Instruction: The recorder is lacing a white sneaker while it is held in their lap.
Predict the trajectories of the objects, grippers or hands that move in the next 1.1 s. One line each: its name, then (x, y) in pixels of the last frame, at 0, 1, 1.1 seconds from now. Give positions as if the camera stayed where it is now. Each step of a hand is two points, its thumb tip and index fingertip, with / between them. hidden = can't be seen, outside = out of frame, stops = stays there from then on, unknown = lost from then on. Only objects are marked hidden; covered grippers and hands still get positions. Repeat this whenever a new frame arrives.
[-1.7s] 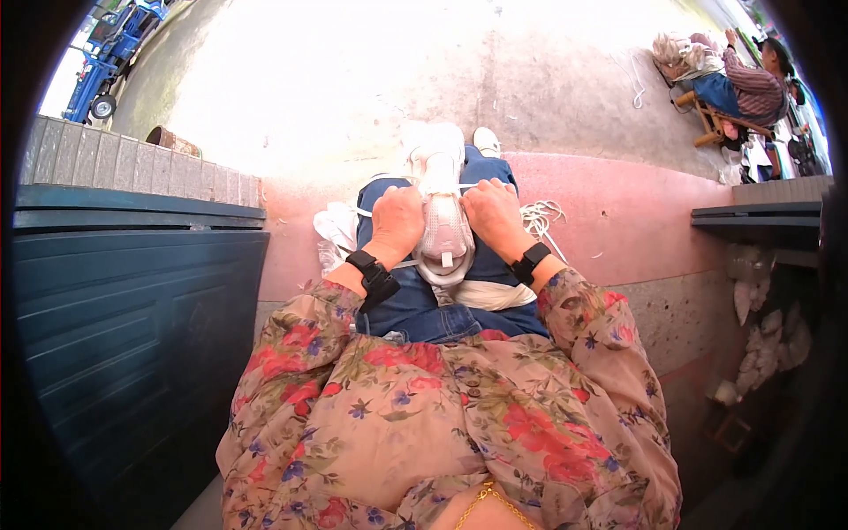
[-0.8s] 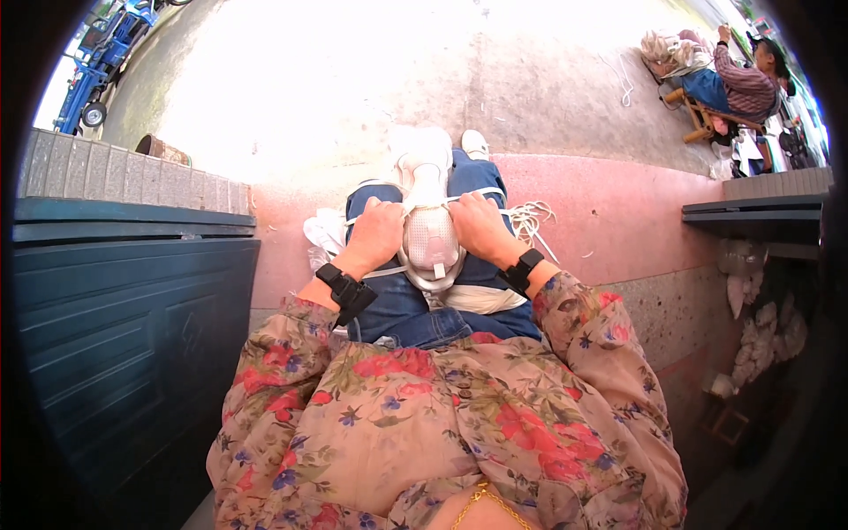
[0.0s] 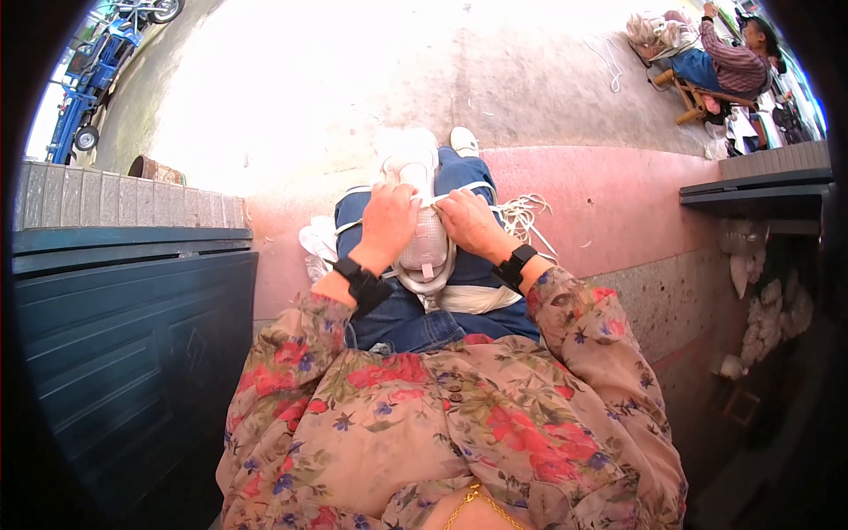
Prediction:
white shoelace: (432, 200) (435, 179) (423, 191)
left hand: (419, 205)/(416, 199) (423, 178)/(418, 176) (432, 178)/(428, 175)
right hand: (444, 213)/(444, 212) (439, 215)/(435, 212) (452, 193)/(447, 189)

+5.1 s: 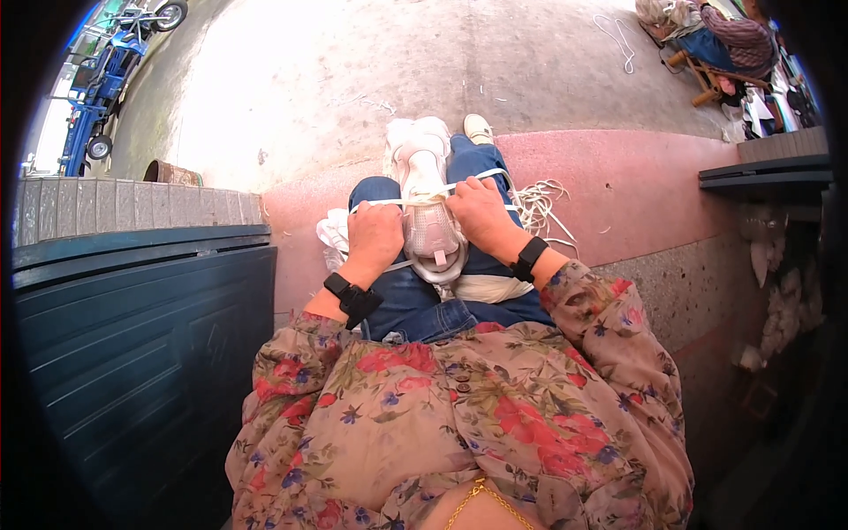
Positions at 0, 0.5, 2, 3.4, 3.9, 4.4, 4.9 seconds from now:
white shoelace: (425, 197) (430, 197) (526, 194) (483, 205) (503, 218) (478, 204) (404, 210)
left hand: (398, 216)/(396, 219) (416, 227)/(405, 220) (459, 187)/(456, 170) (408, 200)/(409, 193) (428, 212)/(433, 209) (425, 219)/(421, 216) (174, 150)/(181, 161)

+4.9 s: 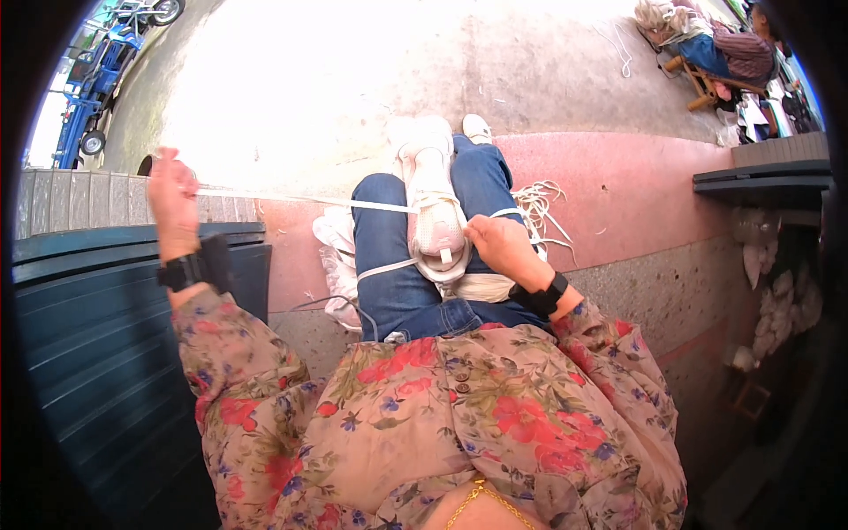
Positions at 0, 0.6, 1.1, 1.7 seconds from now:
white shoelace: (408, 209) (435, 203) stops
left hand: (169, 145)/(177, 156) (420, 228)/(416, 228) (426, 224)/(423, 226) (432, 221)/(425, 213)
right hand: (467, 231)/(479, 234) (481, 223)/(482, 220) (454, 221)/(449, 201) (444, 207)/(443, 198)

